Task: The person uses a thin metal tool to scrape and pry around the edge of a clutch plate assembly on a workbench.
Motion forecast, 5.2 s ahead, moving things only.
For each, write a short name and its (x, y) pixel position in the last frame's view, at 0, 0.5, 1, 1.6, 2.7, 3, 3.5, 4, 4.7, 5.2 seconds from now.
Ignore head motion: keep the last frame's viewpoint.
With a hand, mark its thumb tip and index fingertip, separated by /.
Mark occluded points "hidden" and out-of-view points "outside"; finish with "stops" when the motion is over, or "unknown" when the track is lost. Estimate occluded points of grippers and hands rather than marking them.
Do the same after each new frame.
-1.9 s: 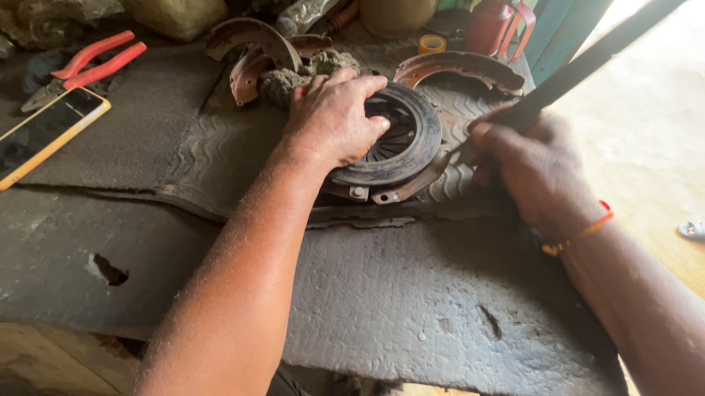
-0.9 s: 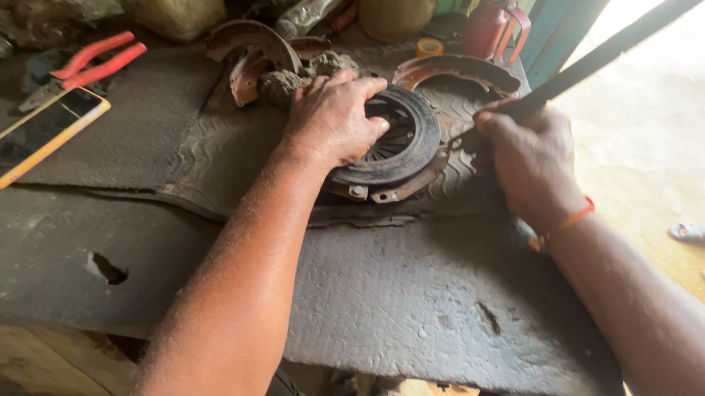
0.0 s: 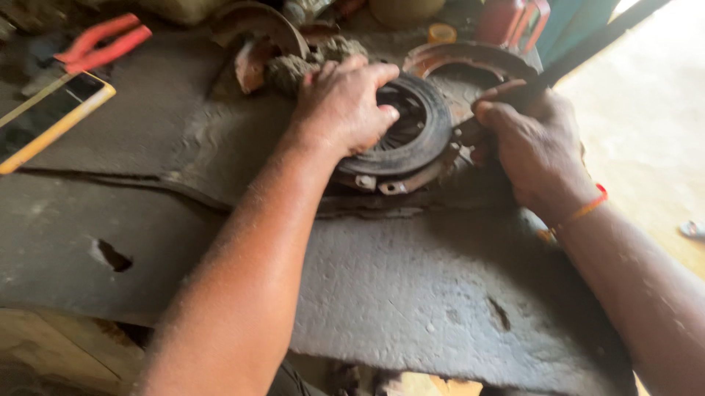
long flat metal blade: (560, 69) (547, 69) (536, 83) (538, 87) (517, 96) (519, 99) (517, 101) (544, 85) (553, 84) (551, 88)
right hand: (479, 108)/(475, 107) (476, 111)/(471, 111) (479, 113)/(478, 111) (484, 112)/(481, 108) (483, 116)/(482, 110) (485, 118)/(483, 113) (481, 119)/(481, 113) (483, 114)/(481, 111) (481, 124)/(476, 123) (484, 128)/(477, 129)

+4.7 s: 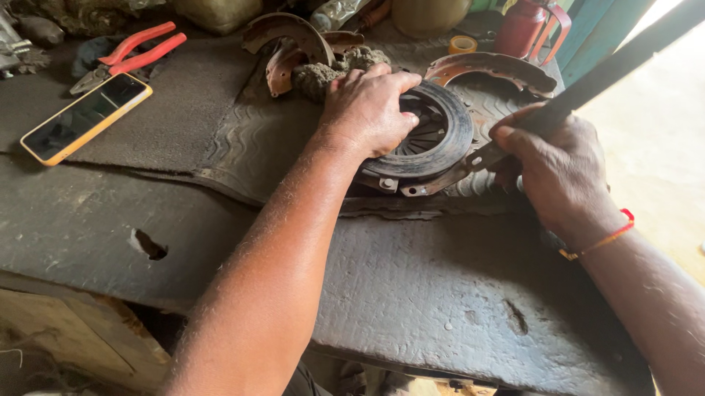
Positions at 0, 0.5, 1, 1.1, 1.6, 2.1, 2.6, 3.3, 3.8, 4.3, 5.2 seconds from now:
long flat metal blade: (578, 93) (577, 97) (570, 93) (580, 91) (569, 88) (547, 77) (525, 66) (559, 106) (571, 131) (519, 145) (516, 150)
left hand: (413, 119)/(414, 75) (414, 121)/(416, 77) (410, 119)/(415, 76) (411, 120)/(414, 77) (411, 118)/(414, 76) (411, 118)/(417, 75) (411, 120)/(416, 76) (404, 119)/(411, 79) (401, 119)/(408, 80) (390, 117)/(408, 81) (388, 117)/(411, 81)
right hand: (504, 131)/(499, 130) (507, 135)/(499, 136) (500, 138)/(493, 137) (504, 131)/(498, 130) (504, 124)/(500, 115) (502, 115)/(495, 113) (488, 119)/(484, 125) (488, 130)/(486, 134) (483, 132)/(482, 147) (432, 161)/(450, 171) (410, 182)/(420, 181)

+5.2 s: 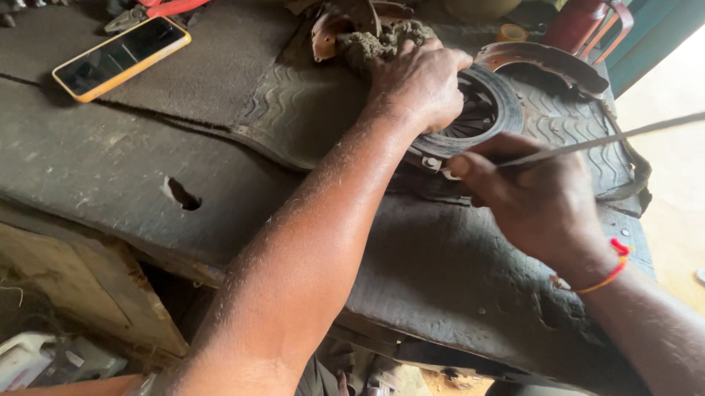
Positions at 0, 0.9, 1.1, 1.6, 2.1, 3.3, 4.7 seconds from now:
long flat metal blade: (589, 144) (612, 134) (608, 135) (592, 139) (623, 137) (682, 119) outside
left hand: (437, 93)/(467, 57) (441, 94)/(465, 58) (461, 92)/(462, 57) (463, 89)/(460, 59) (461, 89)/(462, 57) (459, 95)/(468, 53) (430, 85)/(452, 39)
right hand: (462, 164)/(469, 165) (525, 151)/(508, 147) (514, 156)/(496, 155) (485, 155)/(474, 154) (518, 159)/(506, 151) (545, 155)/(536, 147) (601, 127)/(602, 119)

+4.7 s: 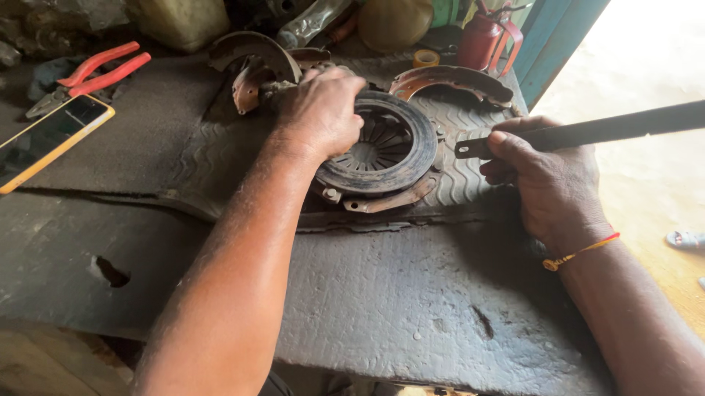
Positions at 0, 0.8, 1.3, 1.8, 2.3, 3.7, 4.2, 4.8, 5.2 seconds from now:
long flat metal blade: (589, 132) (558, 141) (548, 147) (555, 125) (537, 124) (500, 184) (520, 201) (509, 220) (507, 215)
left hand: (351, 120)/(362, 78) (350, 110)/(358, 84) (349, 108)/(359, 83) (346, 107)/(358, 83) (347, 109)/(358, 85) (342, 110)/(357, 93) (342, 108)/(357, 93) (347, 111)/(360, 94) (342, 107)/(357, 92)
right hand: (497, 136)/(498, 128) (465, 164)/(461, 160) (456, 175)/(451, 170) (468, 154)/(465, 151) (463, 152)/(456, 149) (451, 187)/(437, 167) (436, 206)/(436, 180) (416, 222)/(417, 201) (411, 215)/(411, 198)

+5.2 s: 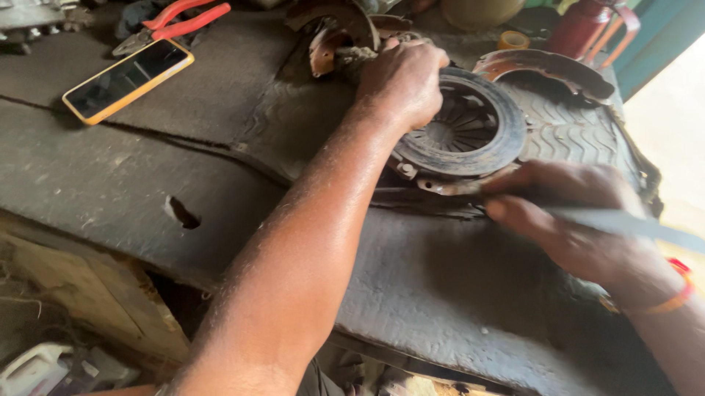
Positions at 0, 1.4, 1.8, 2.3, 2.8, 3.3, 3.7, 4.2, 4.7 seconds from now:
long flat metal blade: (611, 222) (563, 262) (563, 266) (563, 275) (603, 225) (626, 139) (623, 119) (572, 64) (547, 78)
right hand: (491, 206)/(492, 188) (452, 217)/(450, 192) (444, 217)/(443, 196) (441, 219)/(439, 200) (459, 179)/(463, 159) (536, 124)/(512, 116) (533, 113)/(499, 121) (546, 99)/(494, 98) (519, 112)/(477, 114)

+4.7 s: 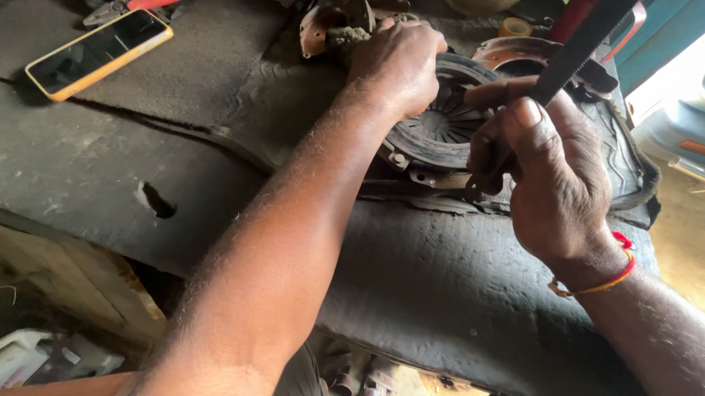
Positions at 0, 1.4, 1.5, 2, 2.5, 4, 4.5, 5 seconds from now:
long flat metal blade: (560, 72) (589, 181) (605, 199) (610, 201) (604, 229) (635, 216) (693, 161) (690, 159)
right hand: (528, 107)/(480, 107) (487, 190)/(508, 190) (511, 193)/(528, 194) (518, 196)/(533, 202) (495, 208)/(510, 205) (540, 197)/(556, 198) (610, 169)/(628, 143) (614, 162)/(630, 141)

